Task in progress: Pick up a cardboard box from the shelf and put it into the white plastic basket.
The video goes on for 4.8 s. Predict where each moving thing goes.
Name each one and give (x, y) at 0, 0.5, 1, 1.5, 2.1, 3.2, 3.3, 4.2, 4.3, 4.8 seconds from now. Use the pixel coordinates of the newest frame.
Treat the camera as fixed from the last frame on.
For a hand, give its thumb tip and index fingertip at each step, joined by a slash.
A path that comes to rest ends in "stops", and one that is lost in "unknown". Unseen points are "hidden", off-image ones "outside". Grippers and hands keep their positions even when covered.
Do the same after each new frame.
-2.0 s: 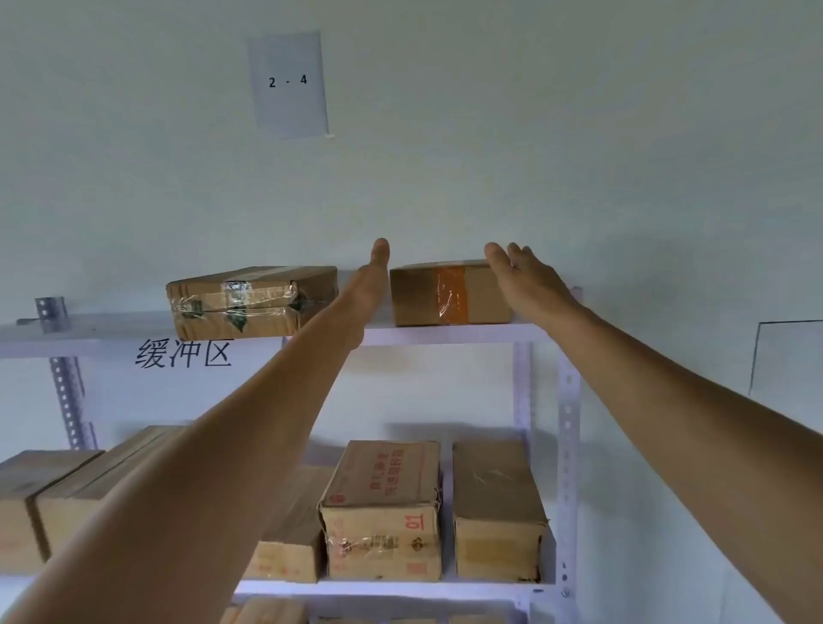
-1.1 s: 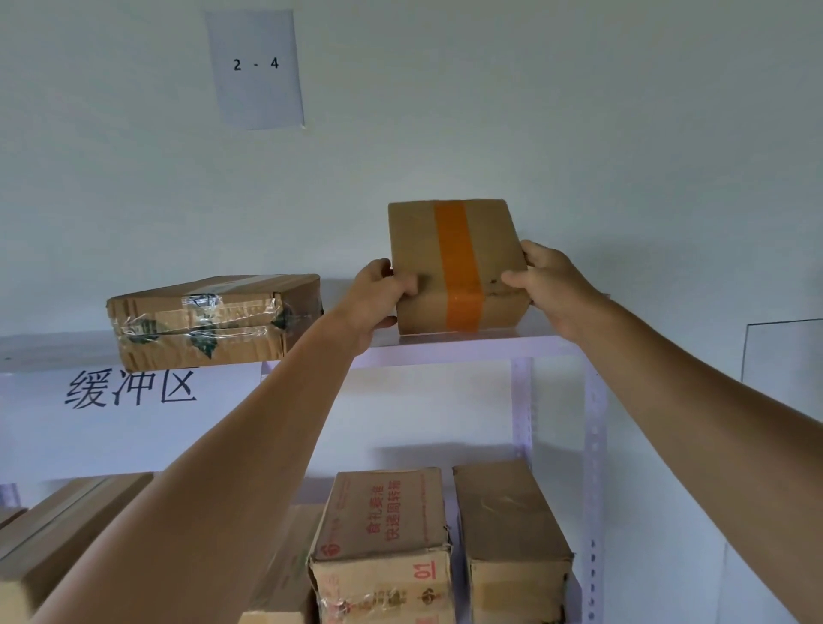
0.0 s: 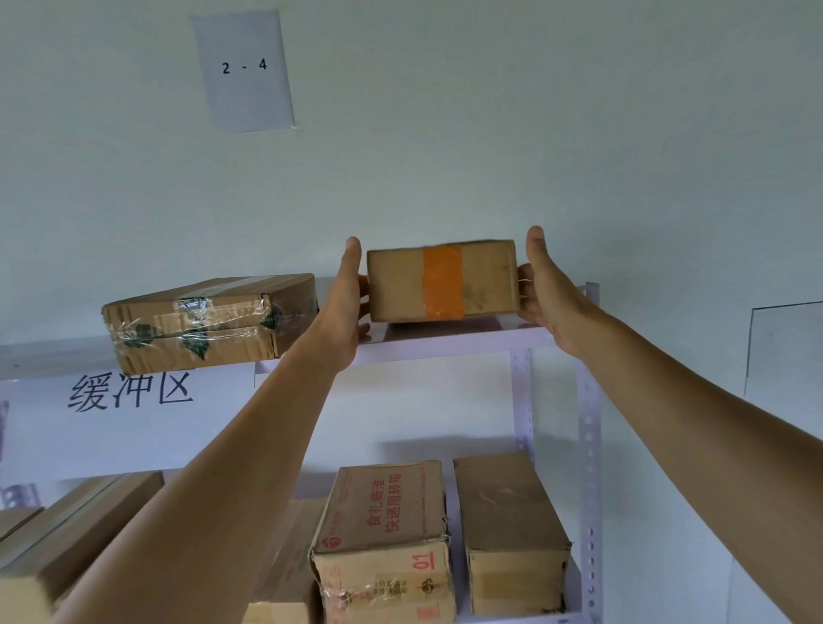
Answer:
small cardboard box with orange tape: (442, 282) (447, 289) (449, 274) (428, 254) (148, 276) outside outside outside outside outside
left hand: (356, 239)/(387, 281) (388, 271)/(386, 281) (395, 286)/(382, 273) (360, 268)/(356, 260) outside outside outside outside outside outside
right hand: (534, 226)/(494, 285) (508, 263)/(491, 283) (519, 275)/(504, 250) (522, 228)/(493, 220) (242, 245)/(230, 231) outside outside outside outside outside

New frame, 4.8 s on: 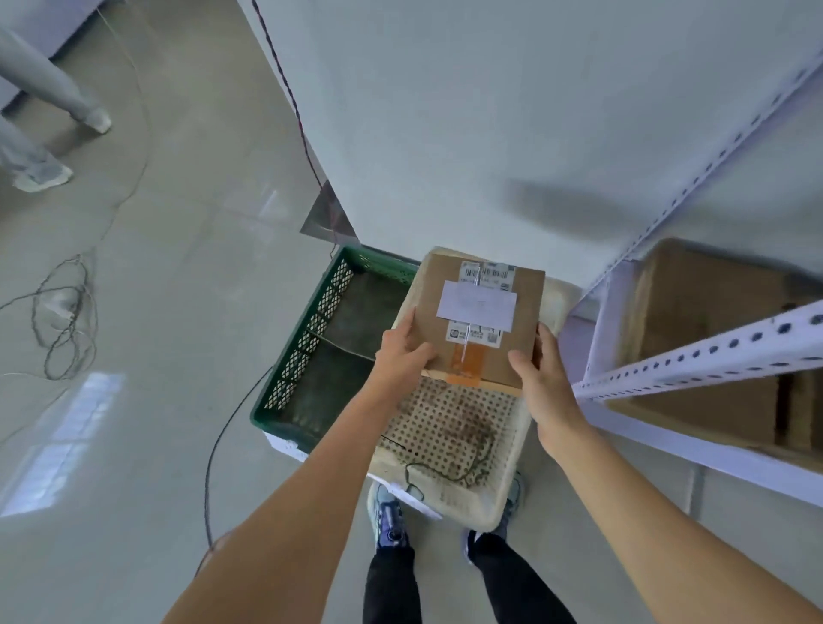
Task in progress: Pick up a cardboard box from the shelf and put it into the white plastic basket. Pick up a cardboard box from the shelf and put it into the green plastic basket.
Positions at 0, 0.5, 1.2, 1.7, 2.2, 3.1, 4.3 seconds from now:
small cardboard box with orange tape: (476, 320) (470, 333) (460, 318) (459, 314) (452, 313) (452, 313) hidden
left hand: (432, 349)/(417, 308) (435, 342)/(419, 324) (441, 342)/(429, 321) (445, 339)/(433, 326) (449, 278)/(449, 273) unknown
right hand: (512, 346)/(535, 320) (472, 355)/(494, 335) (463, 342)/(479, 324) (462, 342)/(478, 322) (474, 278)/(487, 275) unknown

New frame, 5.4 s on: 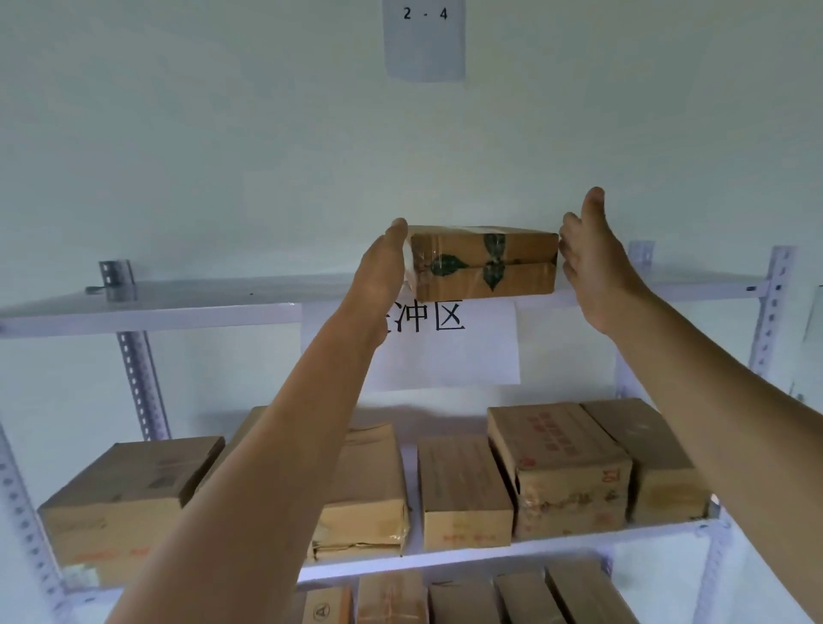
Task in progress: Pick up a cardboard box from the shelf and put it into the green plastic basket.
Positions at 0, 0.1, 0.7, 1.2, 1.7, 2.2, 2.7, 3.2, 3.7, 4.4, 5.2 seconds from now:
cardboard box with green leaf print: (482, 262) (483, 262) (465, 239) (455, 170) (438, 198) (443, 200) (446, 281) (448, 278) (425, 279) (215, 388) outside
left hand: (400, 218)/(392, 235) (406, 214)/(395, 238) (401, 230)/(419, 242) (395, 238)/(397, 185) (387, 238)/(405, 232) (370, 204)/(401, 206) (381, 208)/(411, 231) (379, 225)/(431, 218) (341, 233)/(405, 221) outside/(116, 365) outside
right hand: (588, 190)/(540, 223) (578, 180)/(557, 223) (531, 232)/(517, 233) (529, 238)/(524, 191) (519, 254)/(521, 207) (559, 203)/(527, 212) (559, 213)/(507, 244) (552, 228)/(509, 223) (539, 232)/(488, 228) (348, 327)/(282, 334) outside

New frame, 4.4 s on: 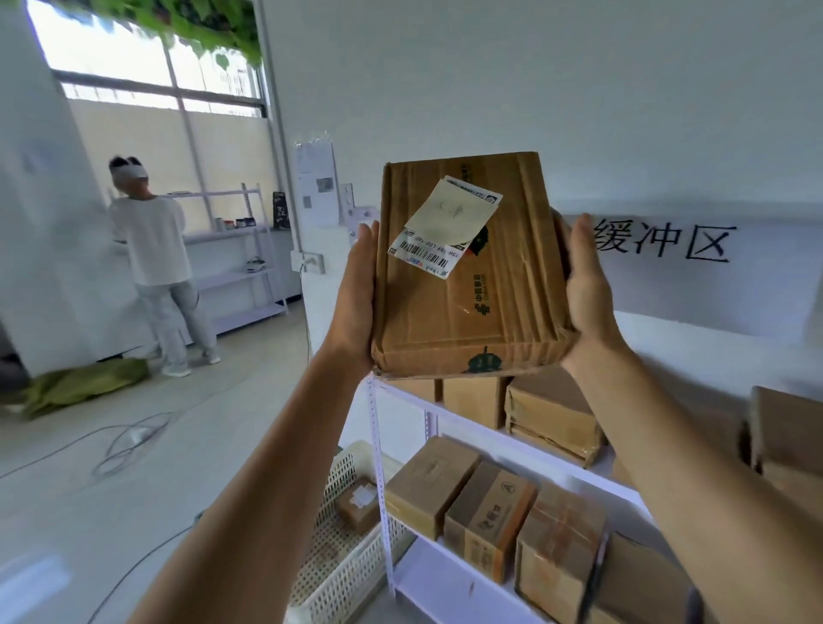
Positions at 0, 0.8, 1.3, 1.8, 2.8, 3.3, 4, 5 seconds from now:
cardboard box with green leaf print: (468, 266) (235, 343) (222, 353) (216, 356) (236, 392) (270, 430) (309, 463) (305, 456)
left hand: (358, 228)/(423, 216) (152, 315)/(199, 317) (159, 331)/(195, 339) (174, 334)/(202, 345) (229, 367)/(240, 381) (266, 400)/(269, 425) (305, 448)/(303, 451) (301, 456)/(302, 462)
right hand: (573, 225)/(520, 228) (289, 317)/(274, 318) (262, 330)/(251, 332) (248, 335)/(230, 337) (260, 380)/(253, 388) (286, 424)/(288, 439) (322, 458)/(322, 468) (319, 449)/(325, 462)

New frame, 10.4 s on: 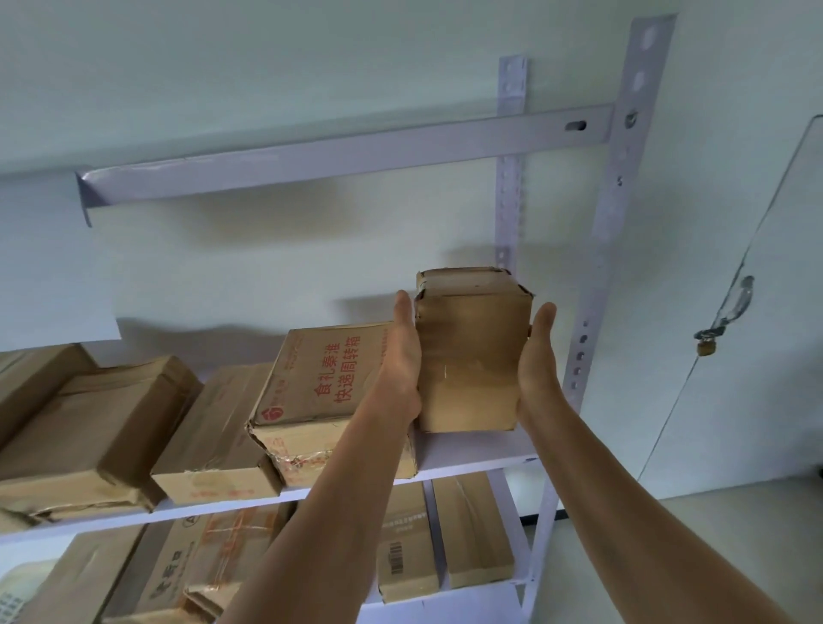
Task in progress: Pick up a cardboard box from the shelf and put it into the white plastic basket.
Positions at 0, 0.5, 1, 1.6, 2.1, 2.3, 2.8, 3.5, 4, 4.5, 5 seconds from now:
brown cardboard box labeled 7786: (471, 351) (470, 329) (475, 328) (480, 348) (476, 330) (474, 328) (470, 327) (296, 383) outside outside outside
left hand: (404, 286)/(425, 326) (389, 294)/(438, 324) (393, 291)/(424, 320) (394, 293)/(435, 323) (395, 303)/(438, 308) (397, 308)/(443, 312) (365, 308)/(420, 301) (132, 372)/(260, 343) outside outside outside
right hand: (549, 305)/(530, 323) (560, 297)/(513, 313) (568, 294)/(504, 314) (568, 293)/(495, 309) (557, 308)/(503, 309) (556, 309)/(508, 304) (555, 299)/(496, 302) (392, 322)/(336, 326) outside outside outside

